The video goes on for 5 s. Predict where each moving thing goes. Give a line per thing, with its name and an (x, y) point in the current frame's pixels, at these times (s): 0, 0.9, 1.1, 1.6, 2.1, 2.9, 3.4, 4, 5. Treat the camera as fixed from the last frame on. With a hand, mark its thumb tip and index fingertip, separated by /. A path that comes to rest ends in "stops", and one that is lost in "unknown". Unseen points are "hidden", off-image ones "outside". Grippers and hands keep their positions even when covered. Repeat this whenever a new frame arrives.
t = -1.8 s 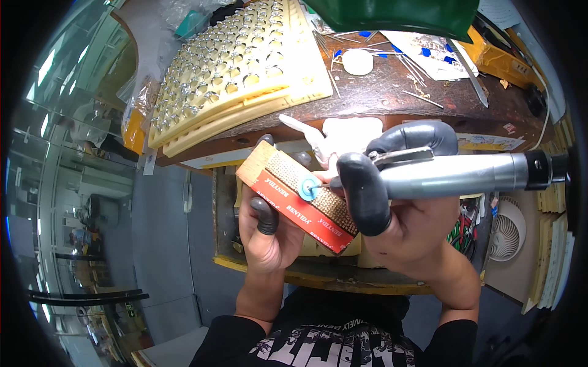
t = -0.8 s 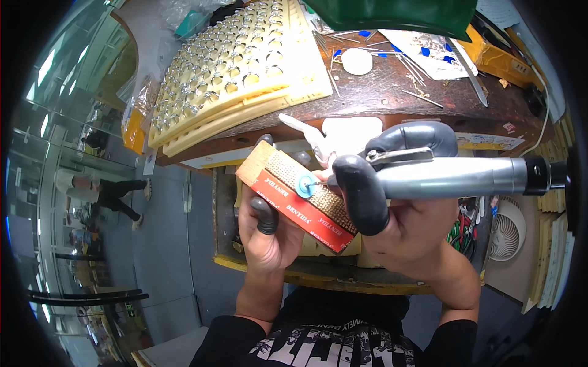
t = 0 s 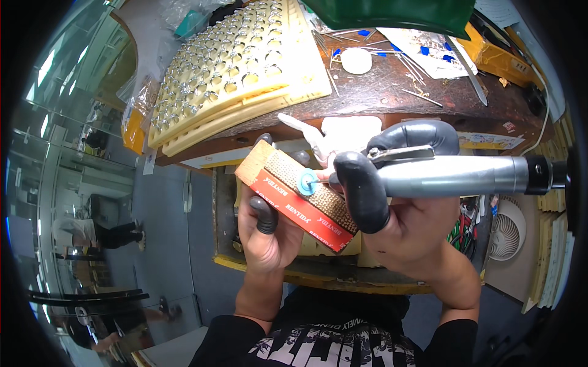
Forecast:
silver rotary handpiece with blue wheel: (441, 176) (445, 176) (442, 177) (442, 177) (440, 180) (438, 183) (439, 189) (441, 189) (440, 194)
right hand: (345, 172)/(344, 168) (346, 175)/(344, 170) (345, 174)/(343, 170) (344, 177)/(342, 166) (341, 179)/(337, 169) (340, 182)/(337, 175) (340, 181)/(335, 177) (342, 180)/(338, 177) (339, 188)/(339, 187)

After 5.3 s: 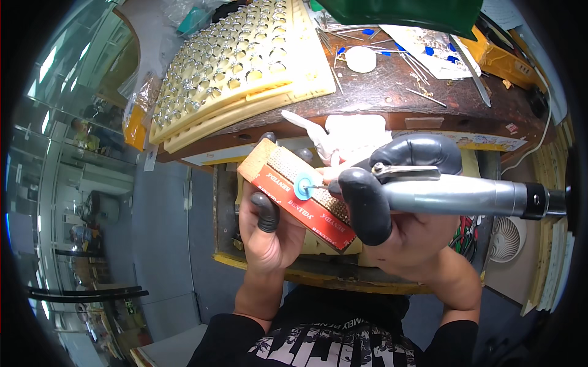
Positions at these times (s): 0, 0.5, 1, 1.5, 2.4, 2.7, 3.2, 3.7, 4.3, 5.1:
silver rotary handpiece with blue wheel: (441, 194) (455, 186) (443, 186) stops
right hand: (338, 191)/(334, 184) (359, 180)/(367, 167) (345, 179)/(349, 180) (341, 184)/(343, 179) (342, 184)/(343, 179) (341, 184)/(341, 179) (341, 183)/(340, 181) (344, 180)/(343, 175) stops

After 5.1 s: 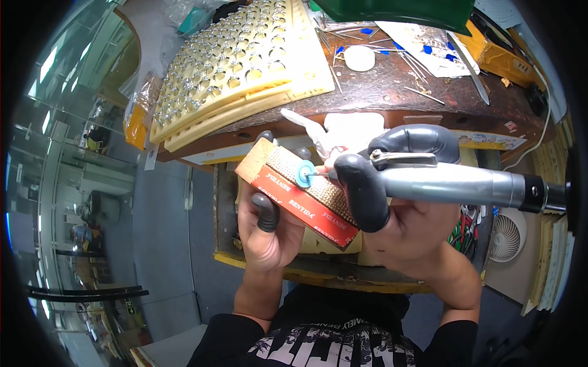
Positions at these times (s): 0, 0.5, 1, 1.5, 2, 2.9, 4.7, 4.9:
silver rotary handpiece with blue wheel: (440, 183) (456, 176) (453, 179) (456, 174) (447, 179) (446, 178) stops
left hand: (250, 201)/(262, 151) (245, 195)/(257, 145) (270, 205)/(252, 143) (260, 200)/(263, 143) (270, 203)/(266, 143) (273, 204)/(268, 149) (274, 202)/(268, 149) unknown
right hand: (342, 177)/(341, 168) (367, 170)/(371, 165) (361, 177)/(373, 161) (364, 173)/(367, 154) (350, 171)/(342, 174) (350, 167)/(343, 165) (345, 169)/(344, 159) (344, 173)/(340, 166)

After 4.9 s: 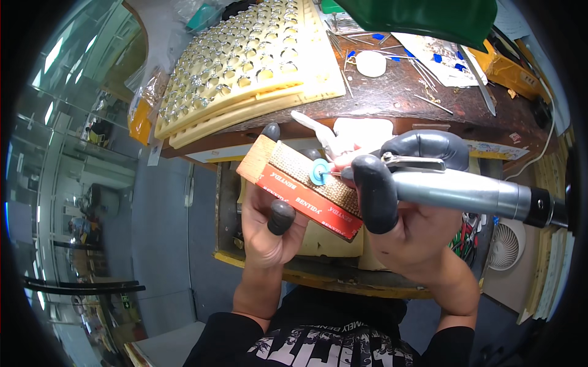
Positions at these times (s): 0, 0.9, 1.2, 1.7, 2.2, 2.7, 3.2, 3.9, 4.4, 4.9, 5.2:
right hand: (353, 179)/(349, 172) (359, 177)/(352, 168) (352, 180)/(350, 171) (359, 175)/(358, 164) (354, 176)/(356, 163) (359, 172)/(356, 164) (360, 170)/(358, 162) (360, 172)/(364, 163) (359, 170)/(357, 168) (366, 170)/(363, 168) (364, 176)/(361, 159)

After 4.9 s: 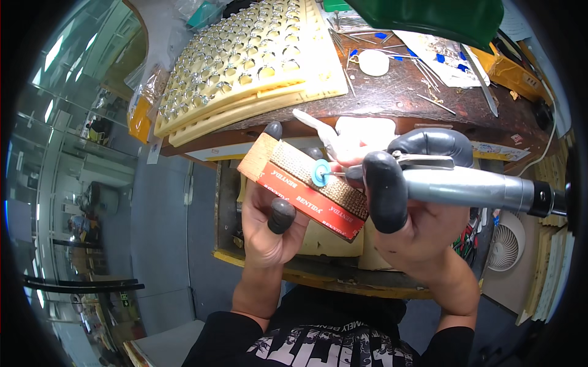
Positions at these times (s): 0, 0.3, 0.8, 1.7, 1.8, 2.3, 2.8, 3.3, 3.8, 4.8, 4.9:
silver rotary handpiece with blue wheel: (452, 186) (451, 190) (452, 190) (450, 196) (448, 197) (449, 197) (449, 199) (445, 200) (448, 199) stops
left hand: (279, 202)/(278, 151) (279, 203)/(278, 149) (276, 209)/(275, 149) (273, 204)/(272, 140) (272, 204)/(273, 138) (268, 200)/(276, 142) (276, 206)/(273, 146) stops
right hand: (369, 169)/(367, 168) (367, 176)/(365, 159) (369, 170)/(363, 167) (367, 179)/(355, 174) (363, 184)/(353, 176) (368, 181)/(360, 169) (368, 180)/(356, 175) (361, 190)/(349, 180) (365, 188)/(355, 179) (355, 187)/(359, 175) (352, 190)/(353, 176)

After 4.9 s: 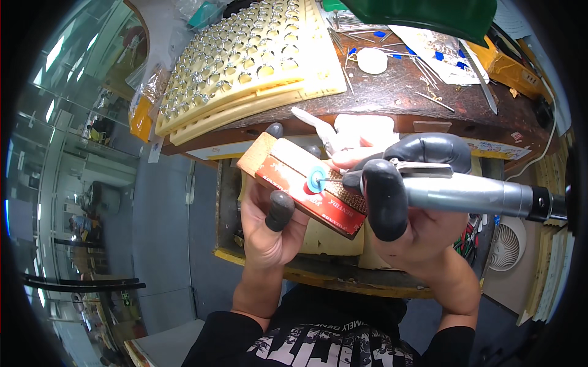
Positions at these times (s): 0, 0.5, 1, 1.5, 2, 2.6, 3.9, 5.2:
orange abrasive block with red label: (301, 185) (301, 185) (301, 185) (302, 185) (301, 186) (302, 179) (301, 168) (301, 165)
silver rotary handpiece with blue wheel: (450, 195) (448, 196) (451, 194) (450, 196) (450, 196) (468, 170) (453, 166) (451, 166)
left hand: (265, 199)/(268, 142) (266, 199)/(269, 143) (268, 197)/(276, 137) (267, 199)/(274, 140) (273, 195)/(275, 140) (271, 195)/(287, 141) (272, 183)/(299, 134) (272, 176)/(301, 130)
right hand: (349, 186)/(350, 172) (349, 188)/(346, 167) (367, 181)/(363, 171) (347, 191)/(346, 170) (348, 190)/(345, 170) (408, 154)/(398, 160) (371, 166)/(364, 165) (367, 164)/(363, 161)

